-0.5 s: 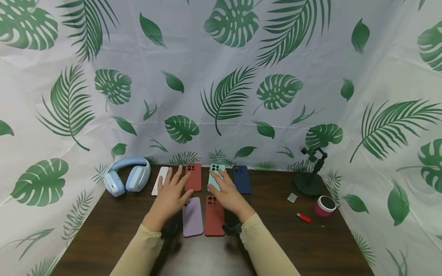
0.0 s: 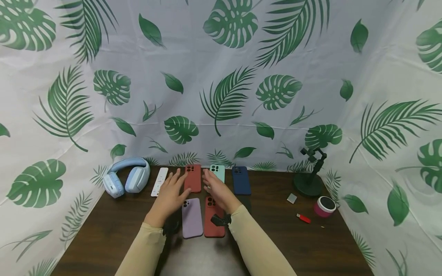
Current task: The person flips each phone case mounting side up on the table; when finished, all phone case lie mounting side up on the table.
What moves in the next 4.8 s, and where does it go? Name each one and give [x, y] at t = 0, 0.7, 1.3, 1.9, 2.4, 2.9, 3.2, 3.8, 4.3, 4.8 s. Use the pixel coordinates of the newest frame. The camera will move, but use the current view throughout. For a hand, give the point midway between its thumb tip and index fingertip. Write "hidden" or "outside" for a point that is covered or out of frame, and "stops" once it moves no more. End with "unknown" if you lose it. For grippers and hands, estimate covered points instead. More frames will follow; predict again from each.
left hand: [191, 181] [194, 186] [195, 191] [197, 191] [197, 189] [195, 185] [192, 184] [186, 185] stops
right hand: [207, 170] [204, 173] [202, 174] [203, 174] [201, 175] [197, 177] [192, 179] [198, 178] stops

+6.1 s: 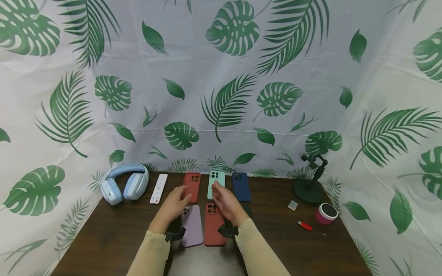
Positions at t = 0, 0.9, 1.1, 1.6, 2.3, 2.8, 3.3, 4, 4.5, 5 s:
left hand: [192, 191] [216, 194] [218, 196] [219, 198] unknown
right hand: [217, 183] [231, 185] unknown

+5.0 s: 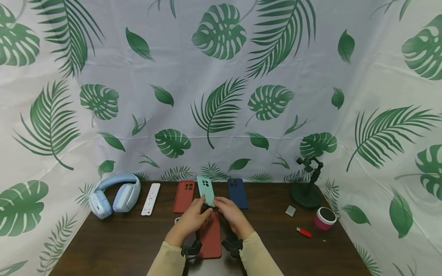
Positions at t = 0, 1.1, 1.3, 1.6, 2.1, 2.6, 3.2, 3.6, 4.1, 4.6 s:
left hand: [210, 201] [206, 201] [207, 202] [210, 204] [212, 204] [222, 201] [236, 194] [240, 196] [241, 201] [241, 202]
right hand: [216, 199] [215, 202] [216, 202] [217, 200] [218, 199] [229, 192] [247, 190] [251, 194] [245, 197] [246, 196]

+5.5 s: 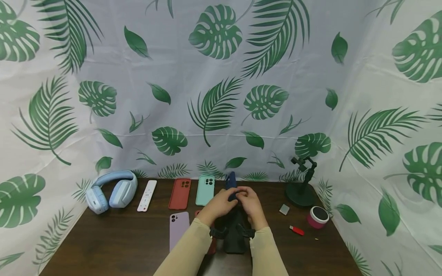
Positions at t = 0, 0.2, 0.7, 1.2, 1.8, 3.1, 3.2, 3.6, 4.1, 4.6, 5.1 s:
left hand: [241, 194] [240, 194] [238, 194] [234, 190] [229, 192] [233, 204] [233, 206] [234, 215] [235, 225] stops
right hand: [239, 191] [238, 191] [241, 190] [241, 190] [241, 190] [253, 194] [253, 196] [252, 209] [247, 225] stops

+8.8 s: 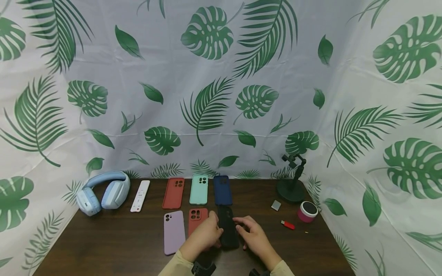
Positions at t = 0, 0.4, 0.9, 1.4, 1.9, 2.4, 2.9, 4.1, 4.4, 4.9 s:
left hand: [223, 226] [227, 228] [230, 233] [229, 231] [228, 224] [209, 211] [202, 214] [202, 219] stops
right hand: [236, 222] [239, 220] [238, 220] [238, 220] [231, 215] [210, 218] [208, 224] [206, 230] [205, 226] [205, 222]

